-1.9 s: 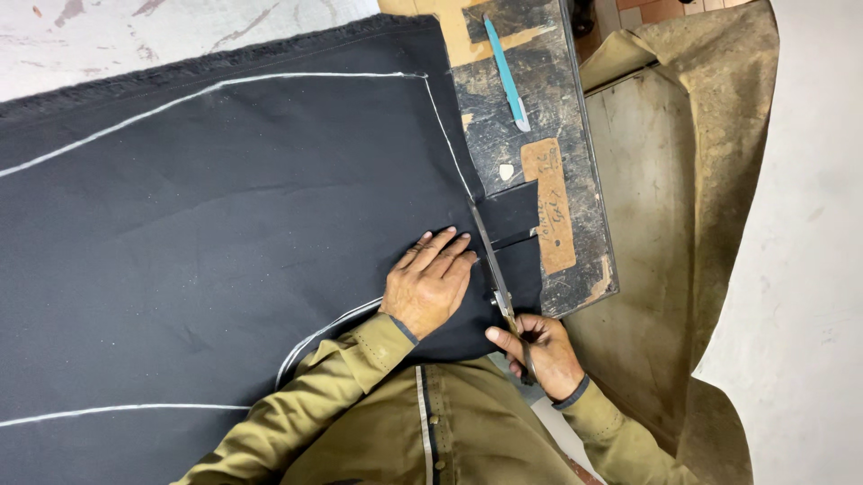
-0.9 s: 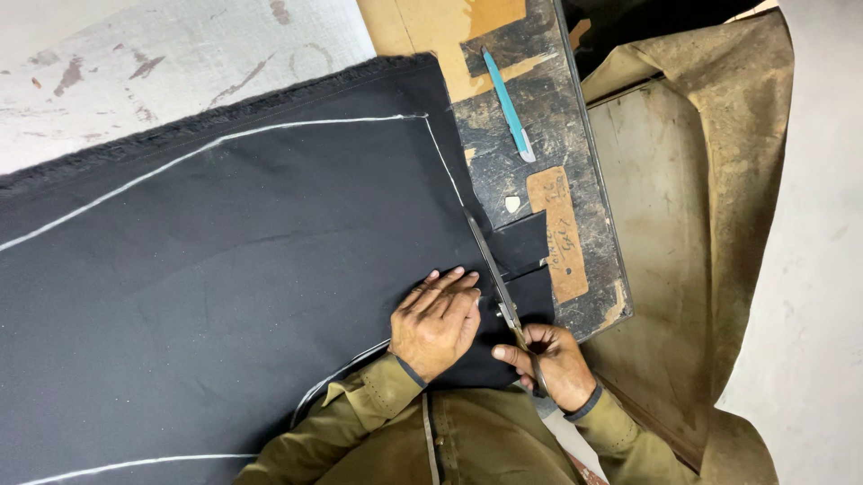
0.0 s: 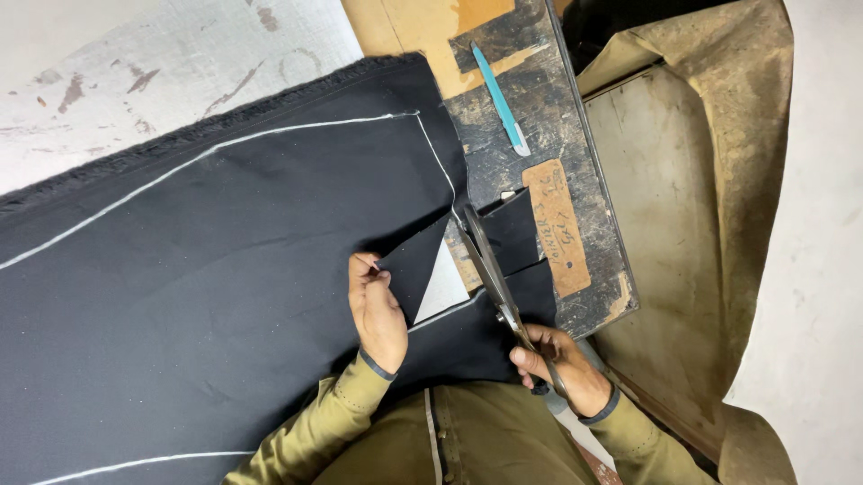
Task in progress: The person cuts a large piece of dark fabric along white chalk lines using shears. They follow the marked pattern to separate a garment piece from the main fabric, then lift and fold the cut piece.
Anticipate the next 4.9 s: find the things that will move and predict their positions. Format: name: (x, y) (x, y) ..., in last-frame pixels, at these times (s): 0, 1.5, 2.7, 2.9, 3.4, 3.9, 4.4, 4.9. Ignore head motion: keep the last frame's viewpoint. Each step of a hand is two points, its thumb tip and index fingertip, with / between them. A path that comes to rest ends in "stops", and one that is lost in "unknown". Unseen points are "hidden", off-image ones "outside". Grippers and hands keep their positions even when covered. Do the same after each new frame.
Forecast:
large metal tailor's shears: (506, 307) (507, 277) (492, 236) (492, 237) (489, 226) (476, 202) (484, 202) (504, 191)
left hand: (382, 276)/(382, 267) (469, 297)/(465, 292) (460, 302)/(458, 288) (463, 301)/(460, 289) (461, 304)/(459, 289) (452, 303)/(452, 288) (349, 279)/(358, 255) (311, 278)/(321, 251)
right hand: (510, 353)/(516, 358) (499, 319)/(515, 328) (487, 277)/(498, 288) (485, 280)/(498, 289) (484, 259)/(491, 272) (472, 233)/(482, 251) (501, 218)/(497, 253) (521, 213)/(528, 236)

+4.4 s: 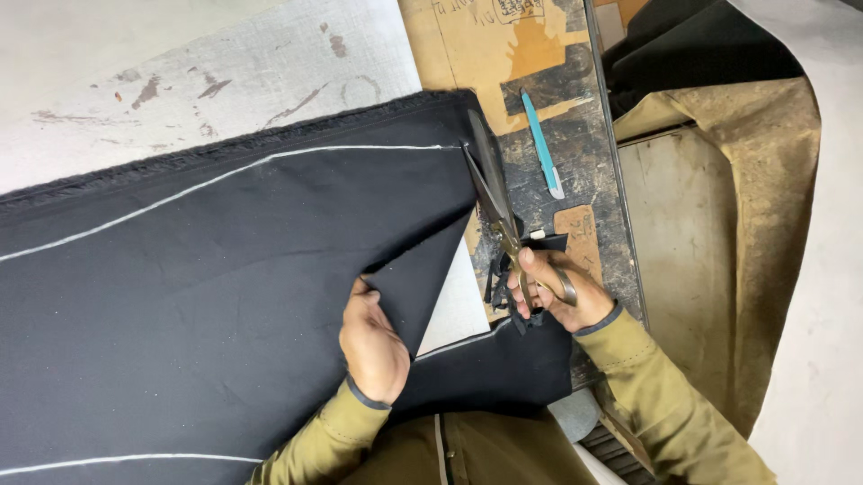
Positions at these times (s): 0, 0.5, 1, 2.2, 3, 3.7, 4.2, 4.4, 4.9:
large metal tailor's shears: (510, 236) (530, 227) (561, 199) (537, 148) (533, 149) (537, 149) (540, 145) (541, 146) (508, 149)
dark fabric with chalk lines: (222, 310) (217, 311) (229, 305) (253, 309) (245, 306) stops
left hand: (367, 295)/(378, 272) (333, 290)/(344, 264) (378, 300)/(388, 281) (479, 196)/(474, 193) (479, 194)/(474, 194) (480, 194)/(475, 196) (483, 192)/(477, 192) stops
right hand: (526, 254)/(516, 286) (545, 251)/(548, 273) (581, 231)/(584, 236) (579, 178)/(588, 172) (570, 181)/(573, 174) (564, 184)/(584, 172) (567, 185)/(602, 164) (567, 185)/(600, 167) (531, 189)/(556, 164)

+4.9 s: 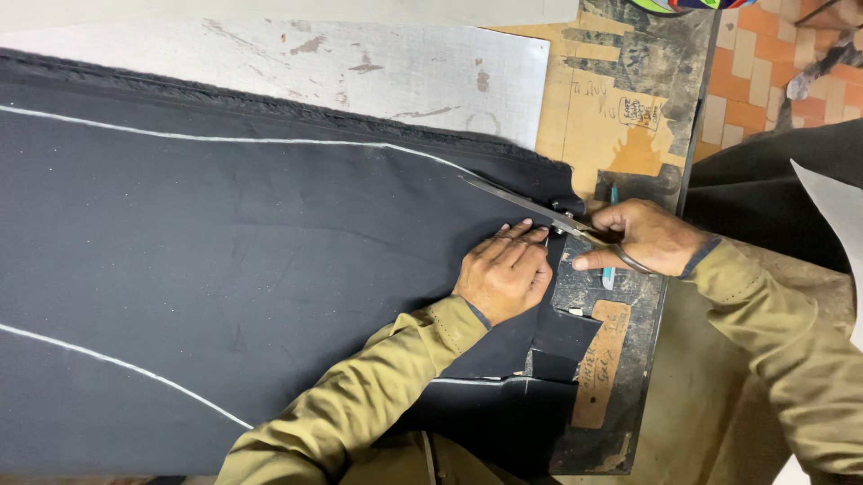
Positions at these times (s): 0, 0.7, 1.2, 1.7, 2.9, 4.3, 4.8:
large metal tailor's shears: (569, 225) (568, 214) (544, 195) (545, 192) (515, 163) (465, 144) (447, 138)
left hand: (540, 257)/(535, 254) (543, 256)/(540, 248) (549, 258)/(542, 250) (551, 259)/(546, 247) (557, 253)/(551, 242) (335, 218)/(216, 143) (321, 224)/(209, 143)
right hand: (576, 269)/(604, 256) (579, 259)/(616, 251) (557, 240)/(598, 223) (562, 239)/(599, 222) (536, 210)/(588, 179) (490, 195)/(519, 168) (479, 188)/(514, 151)

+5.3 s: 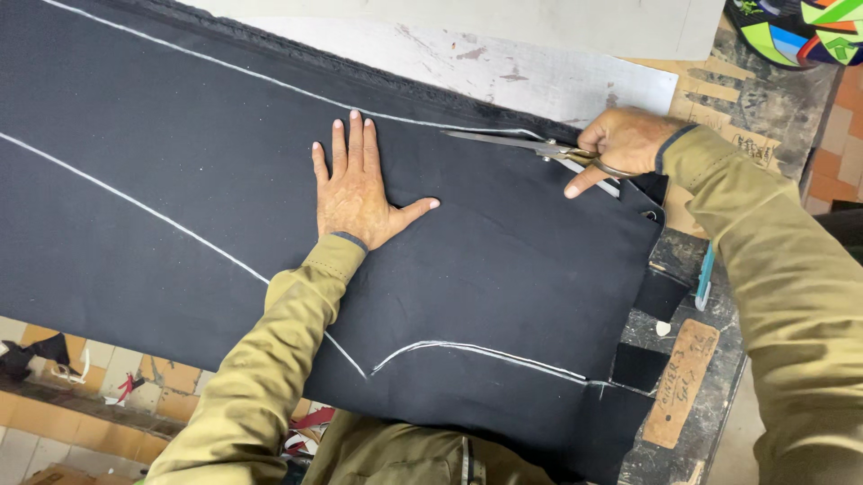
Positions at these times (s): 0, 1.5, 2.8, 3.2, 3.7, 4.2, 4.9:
large metal tailor's shears: (550, 150) (510, 132) (510, 130) (497, 132) (478, 128) (464, 130) (450, 128)
left hand: (438, 205)/(363, 120) (443, 204)/(363, 117) (379, 177)/(314, 69) stops
right hand: (568, 197)/(607, 174) (520, 183)/(557, 165) (524, 180)/(554, 159) (505, 181)/(545, 162) (485, 175)/(522, 157) (467, 170)/(511, 159) (459, 173)/(495, 159)

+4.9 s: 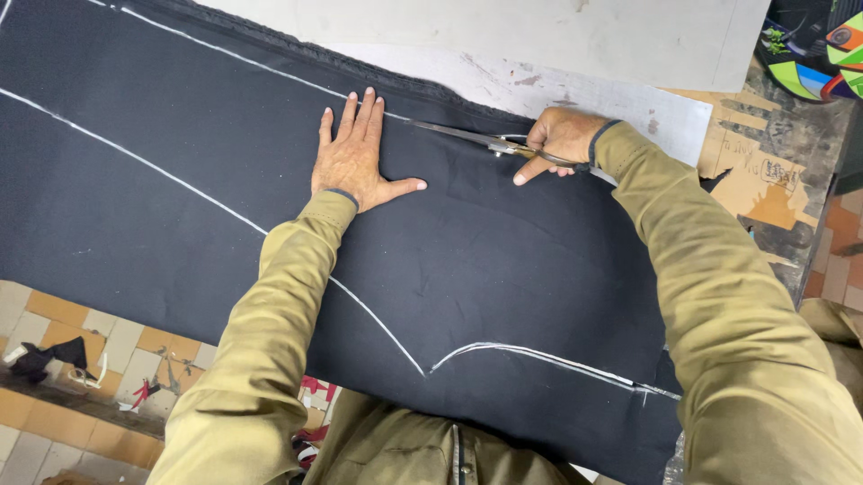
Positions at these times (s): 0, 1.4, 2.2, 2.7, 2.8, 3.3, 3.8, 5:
large metal tailor's shears: (503, 145) (480, 143) (461, 136) (452, 131) (452, 131) (450, 128) (444, 131) (423, 116)
left hand: (438, 189)/(381, 87) (436, 191)/(362, 66) (365, 161)/(305, 60) (363, 162)/(305, 63) (364, 162)/(305, 62) (362, 159)/(304, 64) (333, 15)/outside (258, 121)/(196, 32)
right hand: (510, 187)/(544, 175) (476, 185)/(505, 175) (453, 176)/(500, 167) (450, 173)/(486, 163) (453, 174)/(486, 162) (449, 168)/(486, 161) (442, 169)/(483, 164) (422, 155)/(457, 150)

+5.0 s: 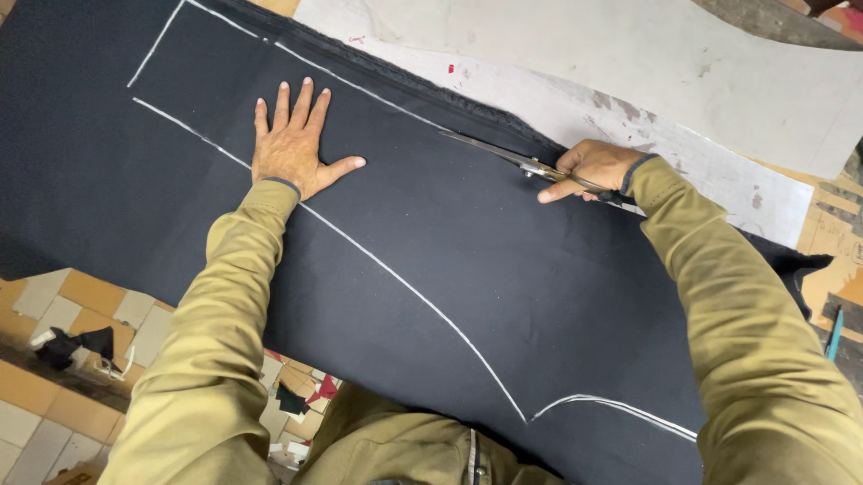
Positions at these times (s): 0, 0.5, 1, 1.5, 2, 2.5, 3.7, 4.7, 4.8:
large metal tailor's shears: (534, 167) (539, 168) (501, 153) (504, 155) (474, 140) (476, 140) (438, 120) (406, 103) (393, 96)
left hand: (386, 159)/(336, 70) (386, 159)/(336, 70) (385, 161)/(333, 71) (383, 160)/(330, 69) (330, 139)/(253, 49) stops
right hand: (530, 204)/(562, 202) (540, 208)/(562, 198) (496, 187)/(530, 191) (504, 196)/(530, 187) (467, 172)/(502, 177) (474, 178)/(498, 172) (431, 155)/(466, 156) (397, 139)/(434, 141) (382, 129)/(425, 134)

